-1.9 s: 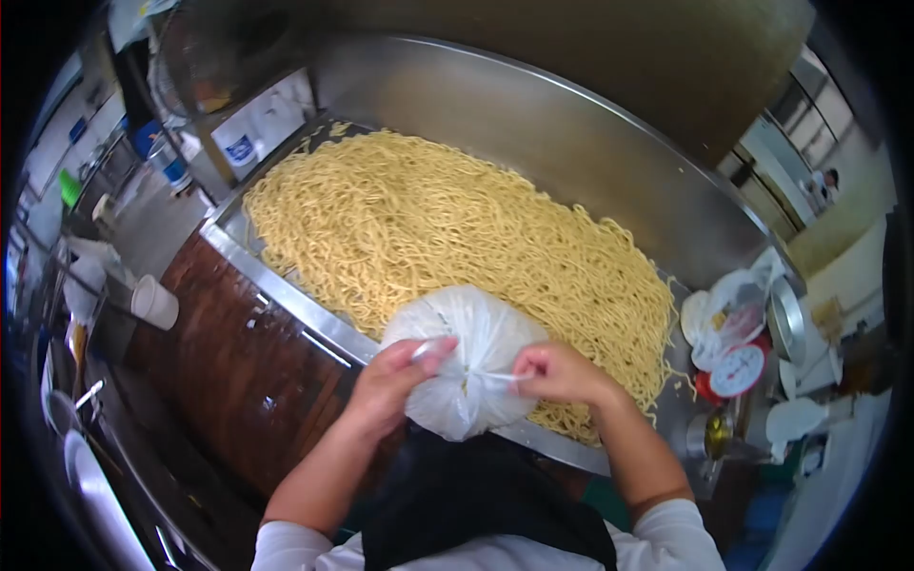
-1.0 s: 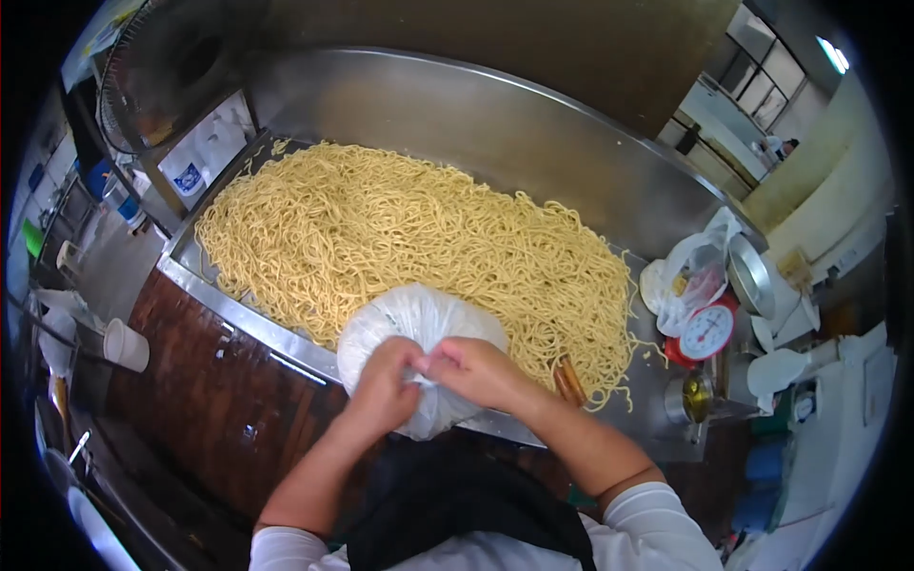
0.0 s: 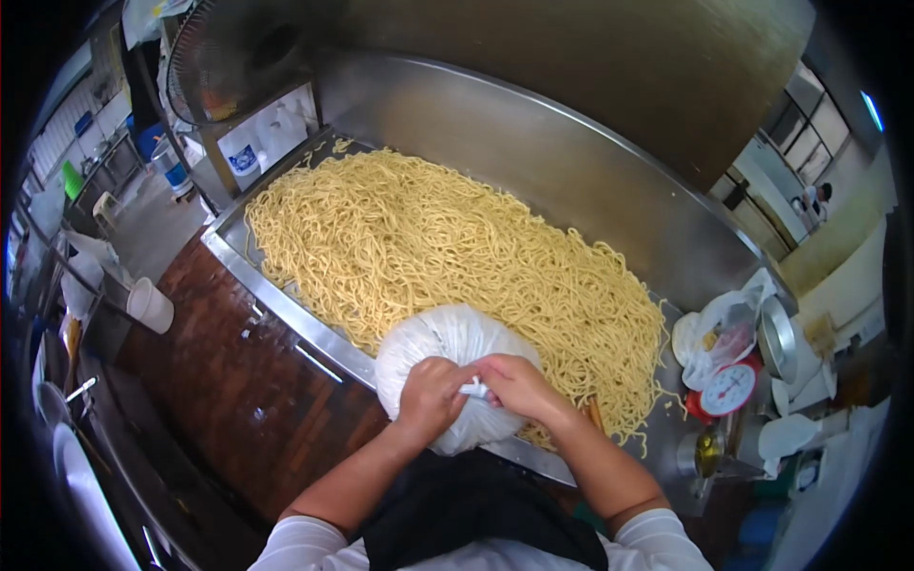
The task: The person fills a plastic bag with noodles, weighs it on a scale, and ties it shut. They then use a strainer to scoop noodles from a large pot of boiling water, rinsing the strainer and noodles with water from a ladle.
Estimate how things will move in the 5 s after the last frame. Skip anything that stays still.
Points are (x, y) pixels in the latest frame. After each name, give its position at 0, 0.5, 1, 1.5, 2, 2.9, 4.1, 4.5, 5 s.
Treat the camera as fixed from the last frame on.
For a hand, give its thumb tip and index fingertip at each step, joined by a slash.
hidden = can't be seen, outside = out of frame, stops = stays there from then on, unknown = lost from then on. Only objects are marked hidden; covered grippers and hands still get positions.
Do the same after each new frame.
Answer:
white plastic bag of noodles: (457, 374) (450, 376) (442, 376) (452, 376) (465, 376) (424, 400) outside hidden hidden
left hand: (461, 388)/(475, 368) (422, 386)/(431, 376) (466, 383)/(470, 364) (466, 389)/(466, 330) (466, 388)/(477, 372) (346, 423)/(317, 390) outside unknown
right hand: (481, 367)/(472, 366) (489, 381)/(502, 382) (467, 388)/(465, 379) (463, 401)/(462, 392) (478, 374)/(470, 377) (451, 413)/(456, 394) outside unknown

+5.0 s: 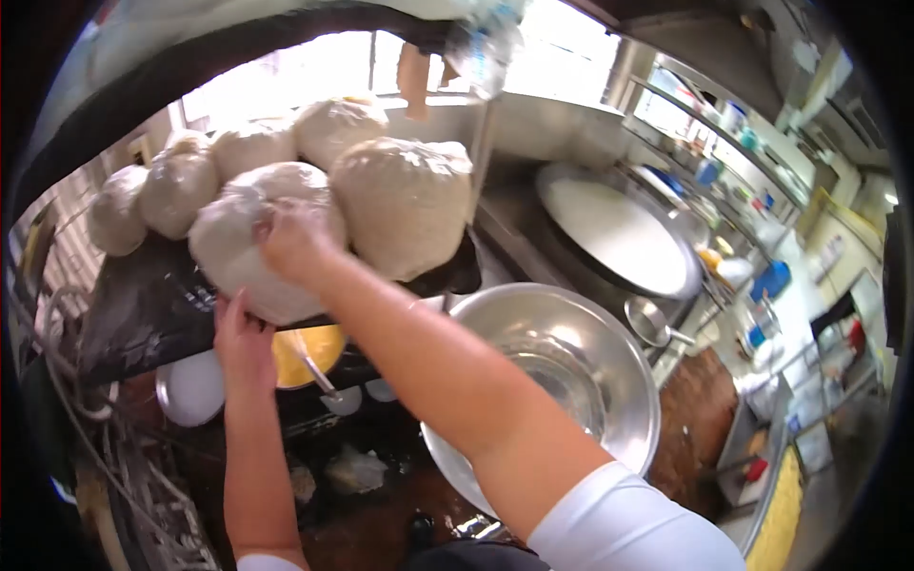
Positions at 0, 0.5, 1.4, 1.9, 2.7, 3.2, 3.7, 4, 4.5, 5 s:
pile of yellow noodles: (778, 514) (778, 514) (778, 514) (772, 564) (738, 556) (796, 529) (755, 552) (765, 550) (789, 540) (757, 561)
left hand: (234, 291)/(239, 274) (517, 426)/(517, 398) (759, 566)/(767, 554) (766, 554)/(775, 548) (769, 543)/(768, 547) unknown
right hand: (263, 228)/(278, 204) (666, 525)/(668, 522) unknown

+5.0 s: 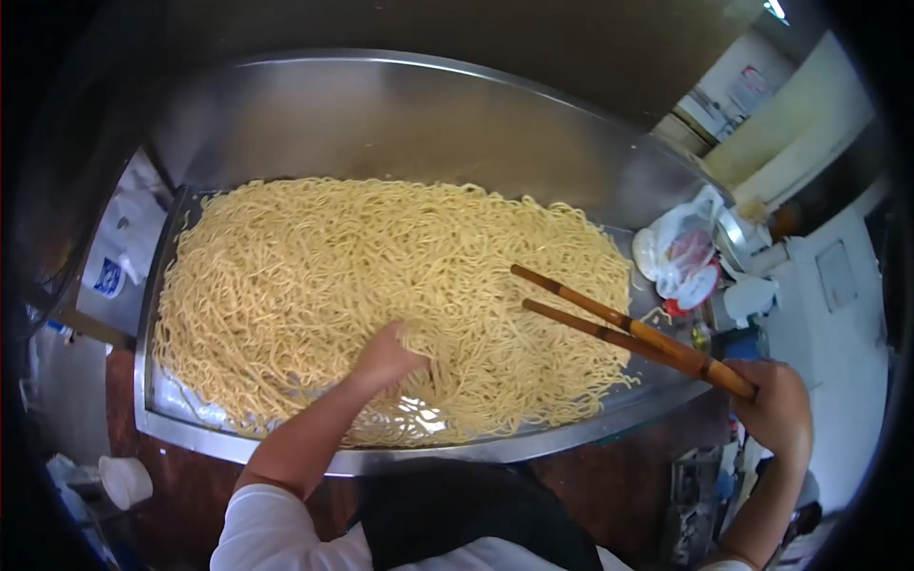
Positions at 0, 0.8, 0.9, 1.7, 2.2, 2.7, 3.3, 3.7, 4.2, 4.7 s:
pair of long wooden chopsticks: (636, 337) (669, 313) (673, 321) (673, 291) (679, 340) (650, 319) (661, 310) (670, 303) (670, 303) (649, 302)
pile of yellow noodles: (393, 293) (614, 304) (602, 303) (571, 301) (568, 301) (529, 301) (526, 303) (594, 286) (586, 291) (617, 298)
left hand: (428, 352)/(410, 327) (487, 237)/(460, 216) (488, 269)/(448, 233) (549, 286)/(521, 276) (568, 275)/(550, 277) (446, 263)/(416, 251) (446, 270)/(433, 251) (542, 329)/(528, 300) (619, 313)/(603, 296) (573, 283)/(557, 271)
right hand: (742, 397)/(732, 365) (696, 371)/(693, 359) (701, 378)/(698, 368) (710, 326)/(705, 310) (716, 385)/(711, 379) (677, 378)/(679, 371) (620, 259)/(617, 249) (661, 251)/(656, 236) (626, 359)/(617, 342) (665, 330)/(664, 323)

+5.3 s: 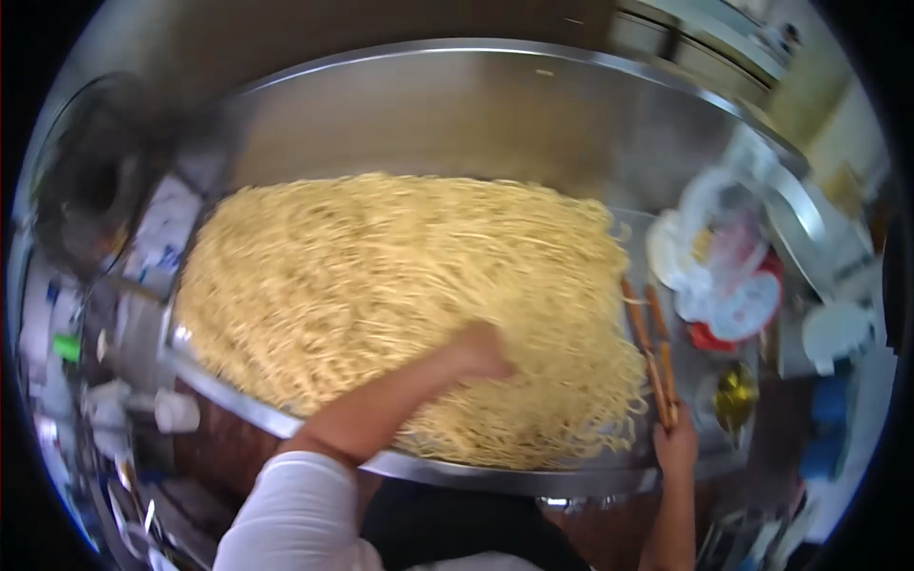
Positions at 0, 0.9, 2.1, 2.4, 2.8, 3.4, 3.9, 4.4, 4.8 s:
pair of long wooden chopsticks: (654, 354) (686, 386) stops
pile of yellow noodles: (414, 307) (289, 284) (320, 286) (355, 294) (361, 291) outside stops
left hand: (512, 365)/(485, 346) (246, 264)/(242, 259) (293, 244)/(298, 231) (304, 362)/(315, 325) (348, 297)/(346, 276) (276, 374)/(275, 336) (208, 471)/(203, 447) (214, 563)/(212, 559) outside
right hand: (659, 425)/(679, 399) (290, 331)/(294, 314) (421, 231)/(443, 217) (456, 274)/(467, 257) (391, 337)/(411, 289) (391, 366)/(406, 333) (258, 426)/(254, 401) (191, 515)/(188, 508) (198, 550)/(201, 551)

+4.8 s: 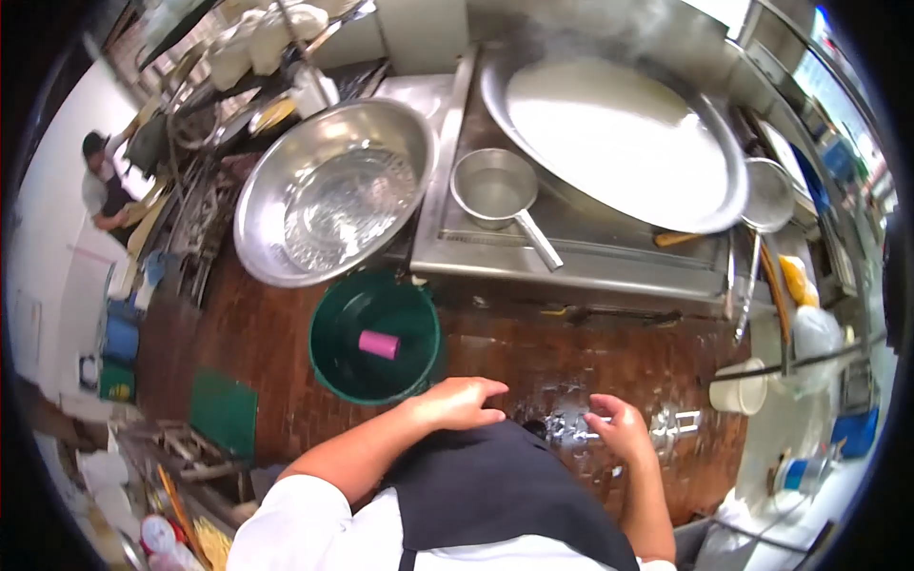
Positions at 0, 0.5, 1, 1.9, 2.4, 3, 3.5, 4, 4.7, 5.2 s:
left hand: (497, 415)/(501, 383) (391, 294)/(383, 303) (393, 253)/(388, 257) (393, 266)/(410, 273) (470, 192)/(483, 196) (467, 168)/(463, 183) (474, 183)/(485, 189) (462, 212)/(469, 213) (513, 198)/(516, 204) (582, 283)/(577, 286)
right hand: (587, 414)/(594, 396) (530, 359)/(535, 344) (572, 413)/(589, 408) (542, 220)/(542, 228) (485, 193)/(482, 199) (483, 197)/(484, 204) (477, 181)/(481, 185) (484, 185)/(486, 190) (708, 279)/(706, 283) (718, 233)/(703, 225)

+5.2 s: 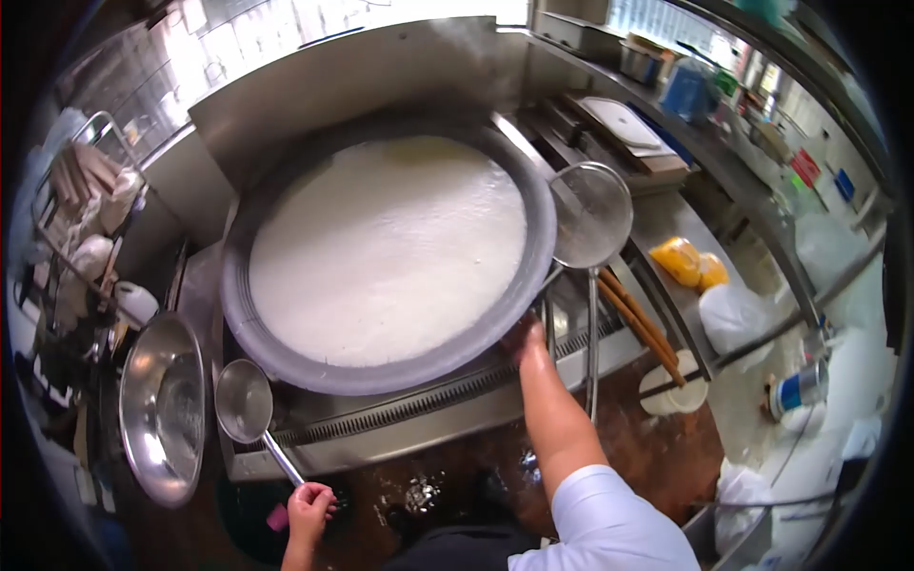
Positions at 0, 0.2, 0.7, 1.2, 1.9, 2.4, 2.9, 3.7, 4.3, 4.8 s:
steel water ladle: (247, 407) (247, 407) (247, 407) (247, 405) (198, 441) (180, 421) (218, 464) (225, 454) stops
mesh strainer with wooden handle: (574, 223) (574, 223) (585, 233) (579, 148) (170, 292) (155, 322) (325, 129) (409, 242) (254, 341) (220, 379)
left hand: (325, 487)/(325, 489) (321, 497)/(321, 499) (259, 473)/(278, 478) (271, 448)/(277, 448) (230, 526)/(227, 516) (213, 498)/(209, 491) (242, 537)/(243, 525) (232, 513)/(246, 503) (273, 537)/(288, 538) (310, 551)/(317, 556)
right hand: (529, 306)/(510, 301) (519, 302)/(500, 301) (533, 318)/(537, 320) (496, 427)/(494, 431) (231, 412)/(236, 409) (216, 405)/(219, 403) (422, 267)/(419, 262) (443, 333)/(447, 335) (336, 457)/(334, 447) (353, 495)/(346, 466)

